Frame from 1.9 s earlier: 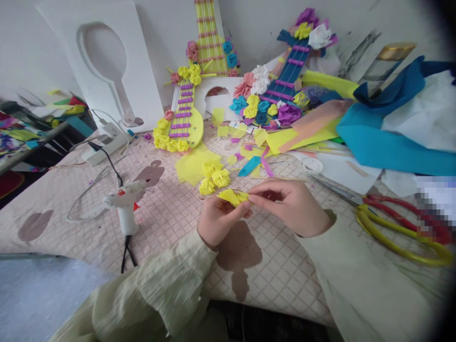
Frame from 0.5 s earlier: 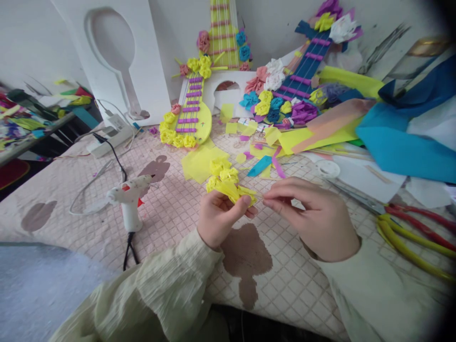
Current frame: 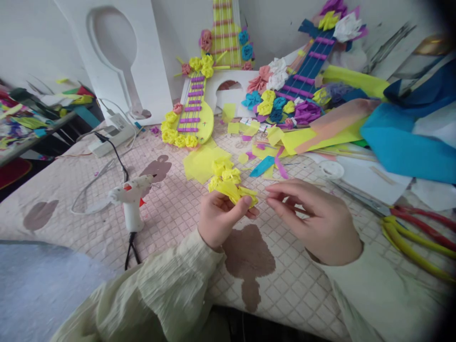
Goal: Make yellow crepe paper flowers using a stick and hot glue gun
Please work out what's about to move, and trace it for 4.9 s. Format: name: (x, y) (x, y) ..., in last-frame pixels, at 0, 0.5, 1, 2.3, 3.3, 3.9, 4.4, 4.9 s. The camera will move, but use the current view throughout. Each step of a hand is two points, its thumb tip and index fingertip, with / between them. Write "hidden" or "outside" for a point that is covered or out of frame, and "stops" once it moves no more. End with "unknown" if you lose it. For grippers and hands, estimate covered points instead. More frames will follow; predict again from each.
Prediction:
yellow crepe paper flower piece: (237, 194) (237, 194) (238, 193) (237, 194) (237, 190) (243, 179) (265, 154) (238, 153)
thin wooden stick: (264, 197) (265, 197) (266, 197) (265, 197) (268, 196) (280, 183) (298, 170) (278, 177)
left hand: (252, 197)/(251, 201) (254, 199)/(251, 197) (249, 200)/(248, 191) (247, 201)/(249, 193) (246, 194)/(249, 186) (249, 179)/(249, 182) (275, 155)/(270, 159) (246, 152)/(240, 156)
right hand: (274, 201)/(266, 195) (274, 203)/(267, 197) (275, 201)/(271, 195) (273, 203)/(272, 197) (277, 199)/(269, 201) (287, 185)/(273, 183) (294, 176)/(284, 170) (288, 185)/(275, 181)

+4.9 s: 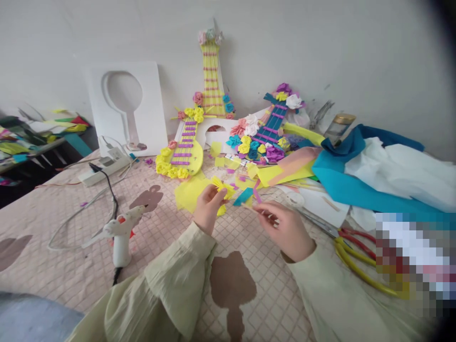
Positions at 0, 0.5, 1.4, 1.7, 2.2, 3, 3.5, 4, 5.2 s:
yellow crepe paper flower piece: (222, 189) (246, 203) (251, 211) (248, 214) (249, 215) (246, 214) (247, 214) (252, 224) (266, 204)
thin wooden stick: (252, 209) (256, 230) stops
left hand: (228, 189)/(224, 191) (248, 214)/(246, 198) (212, 182)/(213, 187) (252, 223)/(252, 214) (253, 221)/(252, 214) (249, 219)/(250, 210) (251, 220)/(248, 209) (254, 223)/(248, 214) (154, 175)/(159, 180)
right hand: (261, 215)/(252, 212) (258, 213)/(255, 198) (254, 214)/(255, 212) (249, 222)/(249, 221) (250, 216)/(250, 217) (254, 218)/(254, 213) (256, 220)/(254, 215) (256, 219)/(257, 225) (269, 199)/(273, 209)

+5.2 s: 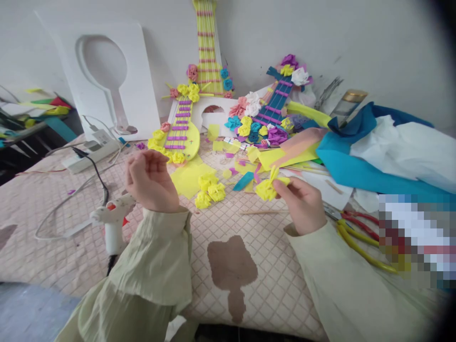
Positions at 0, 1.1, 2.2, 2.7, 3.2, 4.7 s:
yellow crepe paper flower piece: (269, 187) (255, 209) (247, 203) (248, 201) (243, 197) (250, 207)
thin wooden stick: (262, 213) (262, 213) (262, 213) (262, 213) (254, 215) (265, 192)
left hand: (143, 154)/(149, 160) (253, 200)/(260, 198) (253, 202)/(251, 203) (253, 203)/(252, 205) (246, 200)/(250, 196) (254, 203)/(253, 202)
right hand: (274, 182)/(277, 192) (257, 205)/(258, 209) (253, 202)/(253, 206) (256, 202)/(259, 208) (259, 215)/(261, 217) (268, 200)/(255, 191)

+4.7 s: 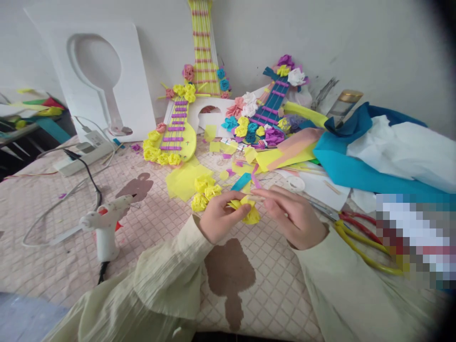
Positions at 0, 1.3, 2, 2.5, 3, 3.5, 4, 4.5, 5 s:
thin wooden stick: (262, 194) (249, 202) (248, 204) (253, 202) stops
right hand: (265, 202)/(252, 194) (261, 206)/(246, 200) (262, 207)/(246, 207) (259, 204)/(250, 206) (253, 205)/(252, 205) (256, 205)/(255, 207) (255, 202)/(257, 207) (253, 206)/(257, 208) (253, 207)/(251, 201)

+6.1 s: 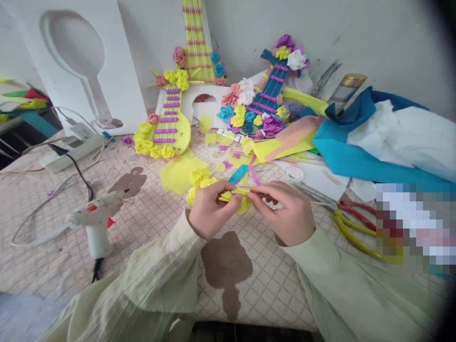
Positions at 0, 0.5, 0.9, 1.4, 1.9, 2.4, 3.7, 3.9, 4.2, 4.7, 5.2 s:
yellow crepe paper flower piece: (238, 199) (237, 209) (237, 209) (235, 203) (229, 200) (229, 200) (236, 207) (239, 202) stops
thin wooden stick: (251, 191) (253, 198) (257, 200) (257, 200) (257, 200) (258, 201) (255, 201) (253, 196) (252, 196) (251, 197) (254, 199)
left hand: (241, 196)/(238, 196) (239, 194)/(238, 201) (239, 195)/(238, 201) (241, 191)/(241, 198) (245, 196)/(239, 198) (245, 197)/(240, 201) (241, 190)/(237, 194) (245, 198)/(240, 183) (240, 198)/(245, 196) stops
right hand: (253, 194)/(251, 194) (247, 200)/(246, 199) (248, 200)/(246, 201) (247, 200)/(247, 202) (249, 200)/(249, 201) (248, 201)/(247, 202) (249, 201)/(243, 204) (252, 197)/(247, 197) (252, 196)/(248, 199) stops

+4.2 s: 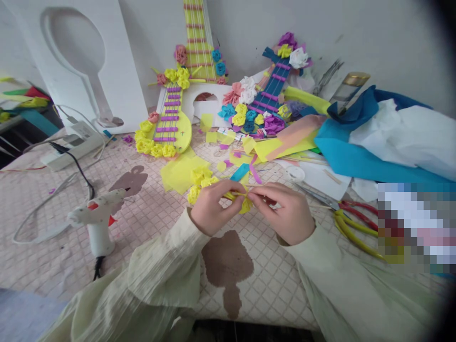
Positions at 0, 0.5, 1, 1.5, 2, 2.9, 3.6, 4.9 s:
yellow crepe paper flower piece: (242, 201) (240, 205) (240, 202) (239, 203) (240, 199) (241, 192) (240, 192) (239, 199)
left hand: (242, 197)/(246, 195) (243, 196)/(246, 196) (242, 199)/(246, 196) (241, 199)/(245, 197) (245, 202)/(246, 187) (249, 199)/(245, 196) (244, 200)/(243, 188) (119, 277)/(107, 289)

